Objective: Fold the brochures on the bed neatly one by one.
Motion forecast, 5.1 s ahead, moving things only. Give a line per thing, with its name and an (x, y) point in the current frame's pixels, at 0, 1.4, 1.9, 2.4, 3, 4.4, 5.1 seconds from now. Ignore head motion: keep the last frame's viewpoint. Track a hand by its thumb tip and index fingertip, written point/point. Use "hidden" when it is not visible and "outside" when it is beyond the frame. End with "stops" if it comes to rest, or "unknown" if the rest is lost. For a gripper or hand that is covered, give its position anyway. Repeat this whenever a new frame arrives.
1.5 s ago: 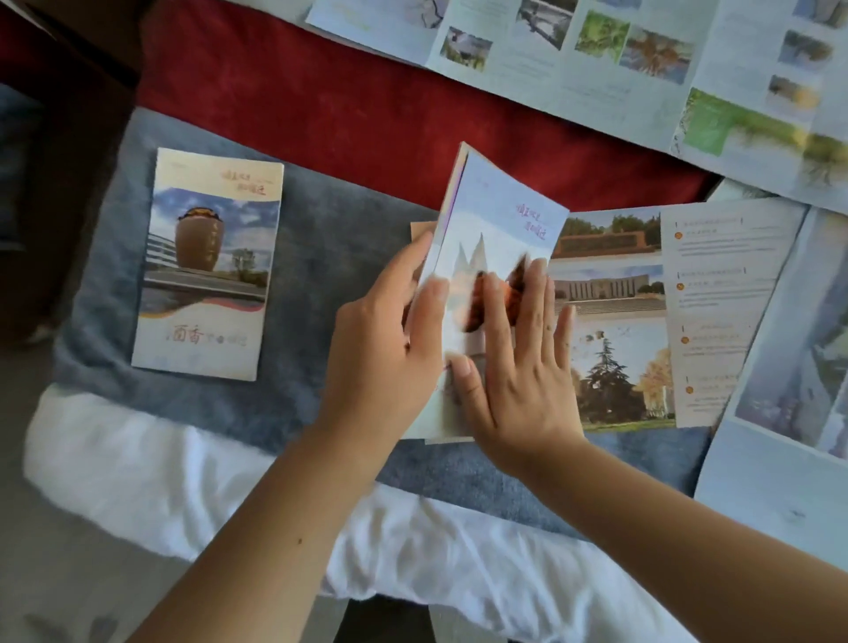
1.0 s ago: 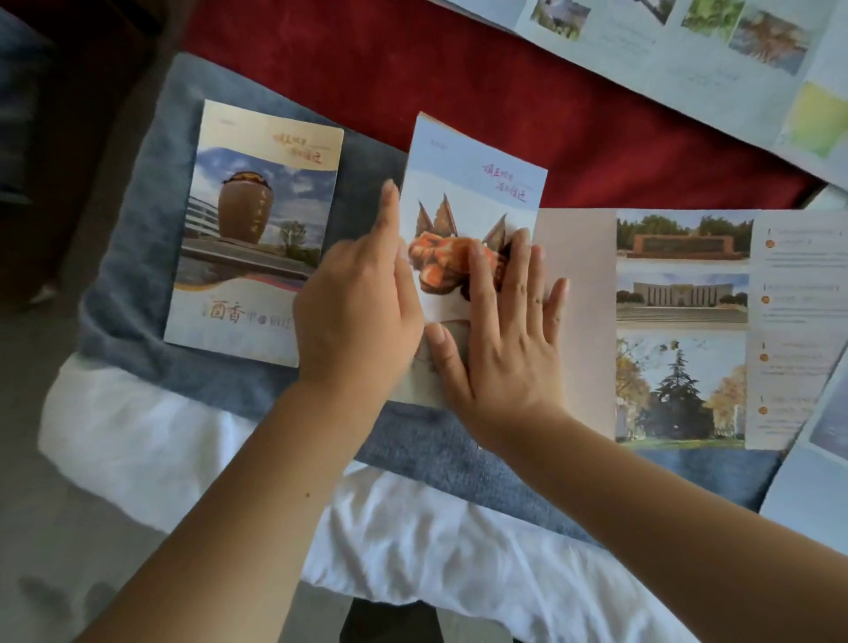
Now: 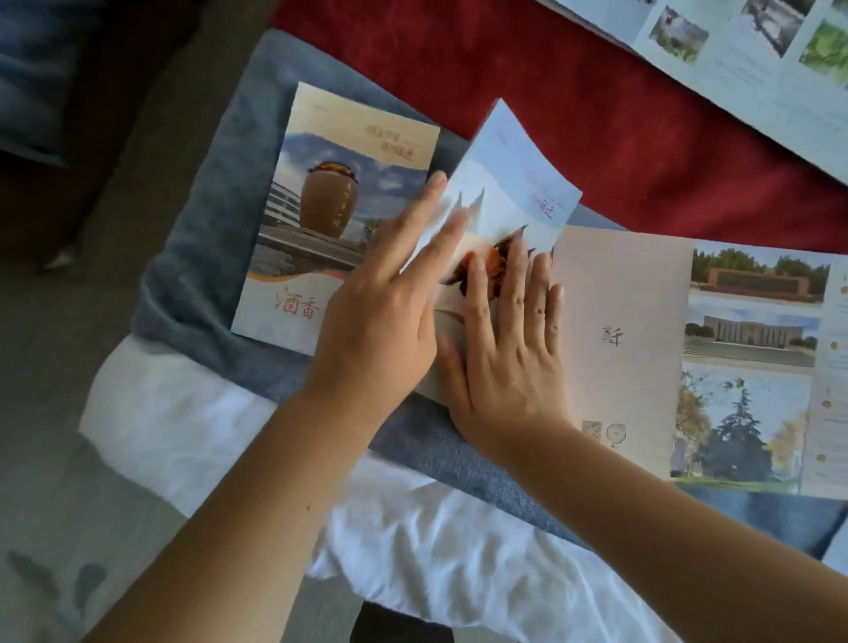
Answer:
light blue brochure with crab cover: (480, 259) (362, 221) (375, 229) (365, 221) (336, 225) stops
pink brochure with red monument cover: (716, 365) (716, 365) (716, 365) (716, 365) (643, 377) (639, 371) (638, 370)
left hand: (428, 267)/(457, 205) (381, 334)/(338, 239) (381, 330)/(333, 242) (351, 275)/(340, 221) (759, 369)/(709, 297) (715, 434)/(706, 318) (657, 369)/(650, 289)
right hand: (449, 325)/(488, 254) (362, 268)/(332, 182) (373, 271)/(335, 203) (373, 270)/(326, 197) (792, 332)/(824, 271) outside (716, 409)/(756, 347)

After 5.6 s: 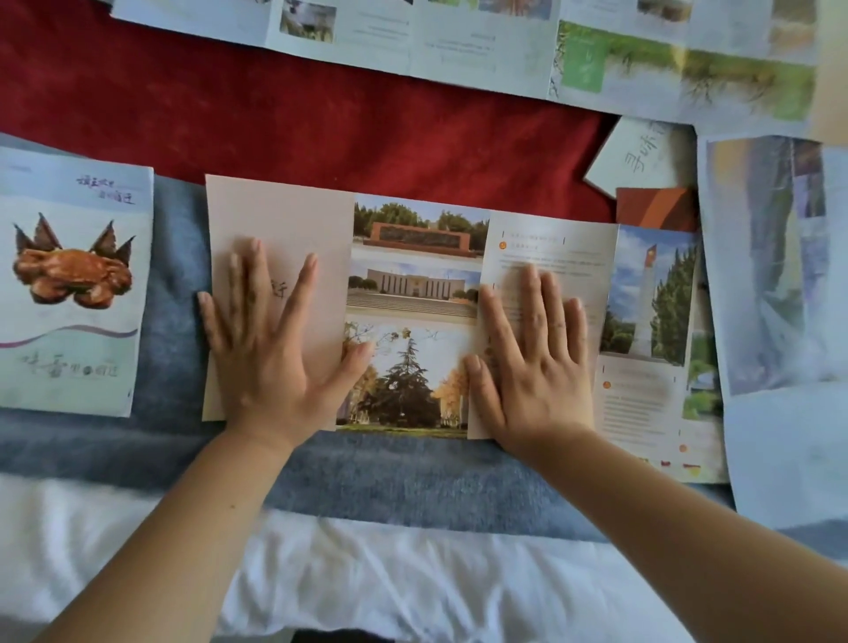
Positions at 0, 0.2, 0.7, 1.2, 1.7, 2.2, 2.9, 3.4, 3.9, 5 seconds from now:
pink brochure with red monument cover: (477, 325) (477, 326) (474, 327) (530, 330) (581, 333) (600, 342) (474, 332) (420, 326) (431, 328) (501, 335)
left hand: (365, 339)/(303, 251) (370, 333)/(300, 246) (373, 303)/(295, 220) (428, 295)/(380, 199) (583, 327)/(557, 209) (612, 342)/(576, 263) (401, 322)/(370, 243) (326, 319)/(273, 244) (354, 316)/(285, 231) (440, 347)/(398, 234)
right hand: (476, 351)/(497, 284) (479, 351)/(498, 284) (454, 322)/(488, 250) (460, 317)/(492, 249) (611, 346)/(636, 280) (645, 352)/(658, 295) (509, 341)/(538, 269) (423, 336)/(445, 264) (426, 336)/(445, 262) (610, 328)/(651, 268)

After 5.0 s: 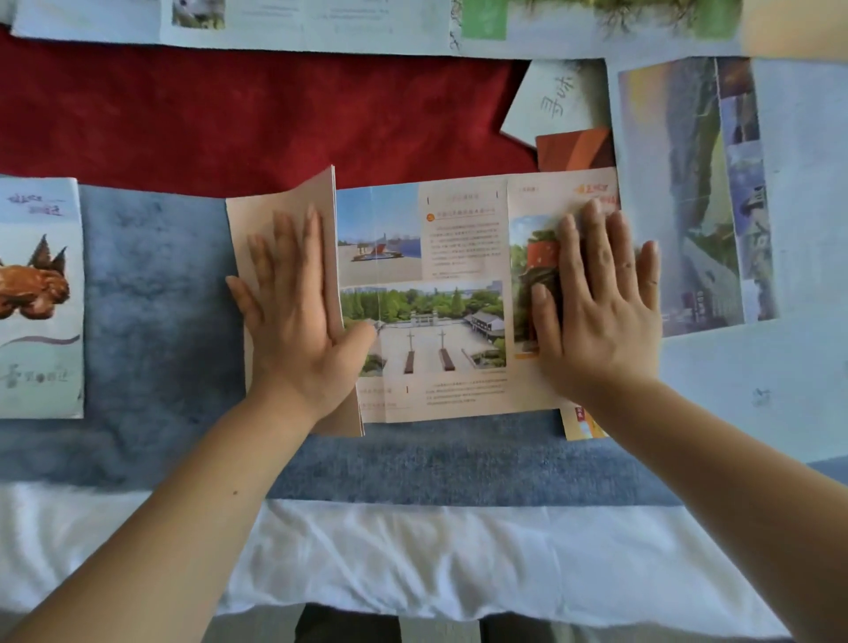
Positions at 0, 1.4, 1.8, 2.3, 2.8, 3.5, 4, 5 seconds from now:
pink brochure with red monument cover: (431, 302) (529, 286) (445, 288) (284, 306) (257, 308) (253, 311) (293, 311) (270, 283)
left hand: (363, 320)/(307, 211) (520, 288)/(471, 221) (446, 292)/(405, 221) (314, 301)/(264, 234) (280, 306)/(241, 248) (316, 354)/(238, 276) (359, 343)/(340, 262) (297, 324)/(285, 263)
right hand: (547, 283)/(582, 215) (545, 280)/(579, 215) (527, 294)/(552, 223) (501, 282)/(512, 213) (341, 296)/(350, 230) (342, 293)/(362, 226) (372, 286)/(368, 225) (329, 333)/(332, 266)

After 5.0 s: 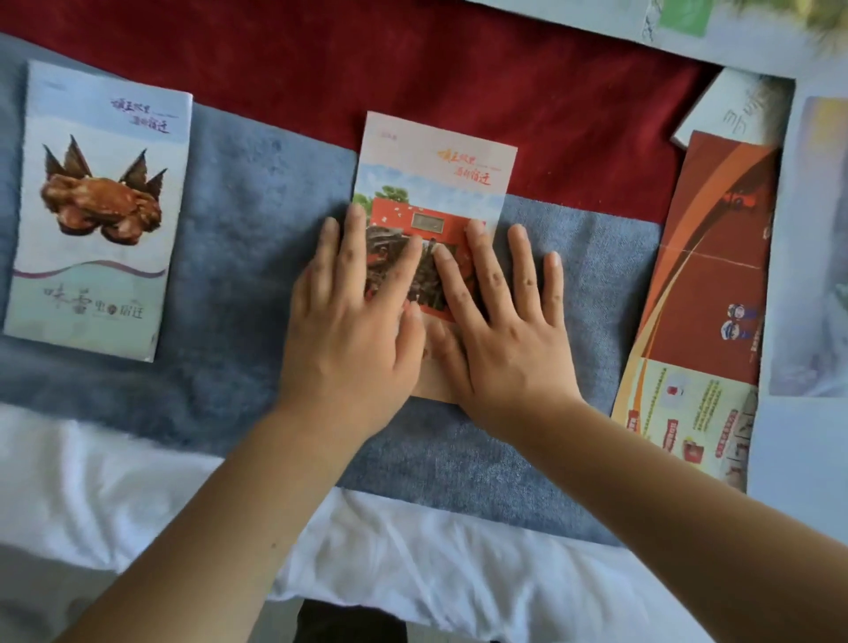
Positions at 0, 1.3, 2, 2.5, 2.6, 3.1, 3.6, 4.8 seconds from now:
pink brochure with red monument cover: (421, 259) (136, 207) (129, 210) (163, 226) (167, 227) (129, 225) (120, 214) (120, 214)
pale green brochure with blossom cover: (689, 26) (689, 26) (689, 26) (689, 26) (689, 26) (689, 26) (689, 26) (700, 103)
left hand: (407, 306)/(404, 236) (50, 243)/(83, 201) (120, 324)/(64, 229) (134, 293)/(111, 234) (129, 298)/(147, 273) (136, 291)/(82, 212) (528, 193)/(517, 94) (733, 205)/(712, 117)
right hand: (435, 320)/(452, 249) (130, 280)/(126, 199) (129, 246)/(78, 144) (124, 198)/(152, 167) (147, 198)/(156, 169) (168, 275)/(106, 175) (570, 255)/(603, 156) (809, 171)/(842, 118)

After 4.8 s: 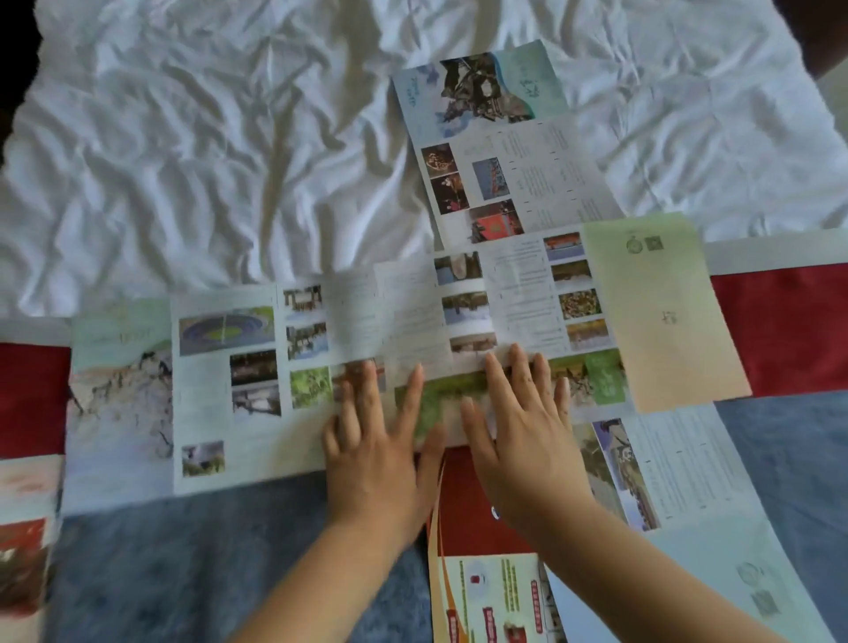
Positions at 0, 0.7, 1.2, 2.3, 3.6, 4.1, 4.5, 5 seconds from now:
pale green brochure with blossom cover: (395, 365) (443, 424) (492, 409) (506, 442) (527, 375) (499, 379) (459, 393) (466, 390)
left hand: (441, 426)/(410, 366) (398, 473)/(409, 433) (525, 329)/(546, 285) (426, 305)/(400, 262) (323, 438)/(287, 385) (276, 462)/(235, 405) (191, 496)/(129, 433) (162, 474)/(102, 414)
right hand: (469, 397)/(495, 341) (448, 409)/(507, 357) (453, 423)/(500, 380) (446, 376)/(469, 330) (379, 401)/(363, 355) (288, 455)/(314, 387) (243, 479)/(255, 405) (235, 474)/(251, 404)

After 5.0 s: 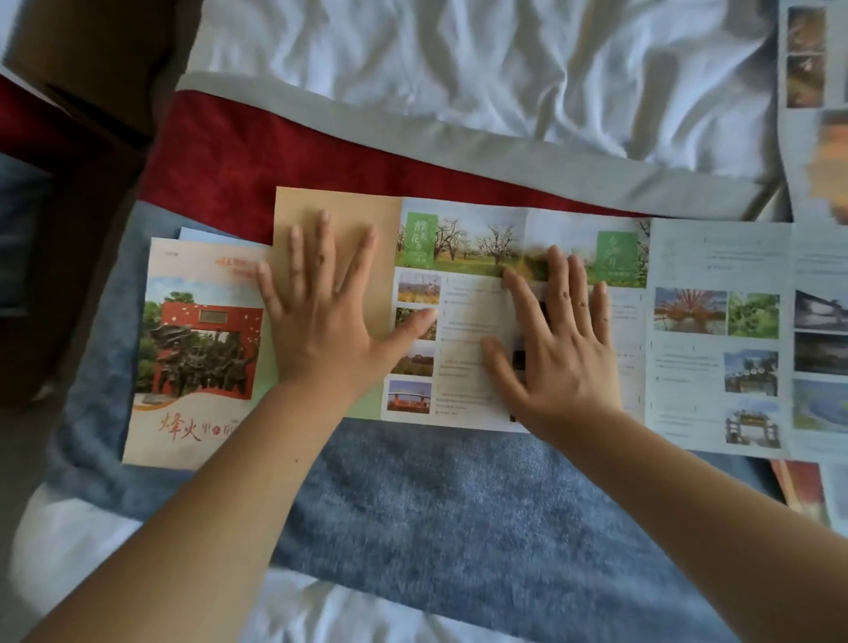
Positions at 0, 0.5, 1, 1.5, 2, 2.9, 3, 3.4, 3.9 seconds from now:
pale green brochure with blossom cover: (629, 331) (639, 328) (664, 331) (747, 349) (763, 355) (803, 356) (797, 357) (643, 368) (555, 372)
left hand: (427, 307)/(364, 222) (450, 305)/(402, 215) (466, 311)/(429, 219) (559, 320)/(544, 221) (592, 323)/(577, 230) (658, 326)/(632, 260) (647, 326)/(623, 260) (509, 332)/(486, 264) (428, 346)/(398, 282)
right hand: (492, 334)/(518, 266) (494, 321)/(531, 255) (633, 314)/(673, 255) (680, 344)/(720, 288) (679, 342)/(720, 287) (686, 343)/(716, 288) (686, 346)/(709, 289) (648, 380)/(670, 318) (601, 394)/(620, 330)

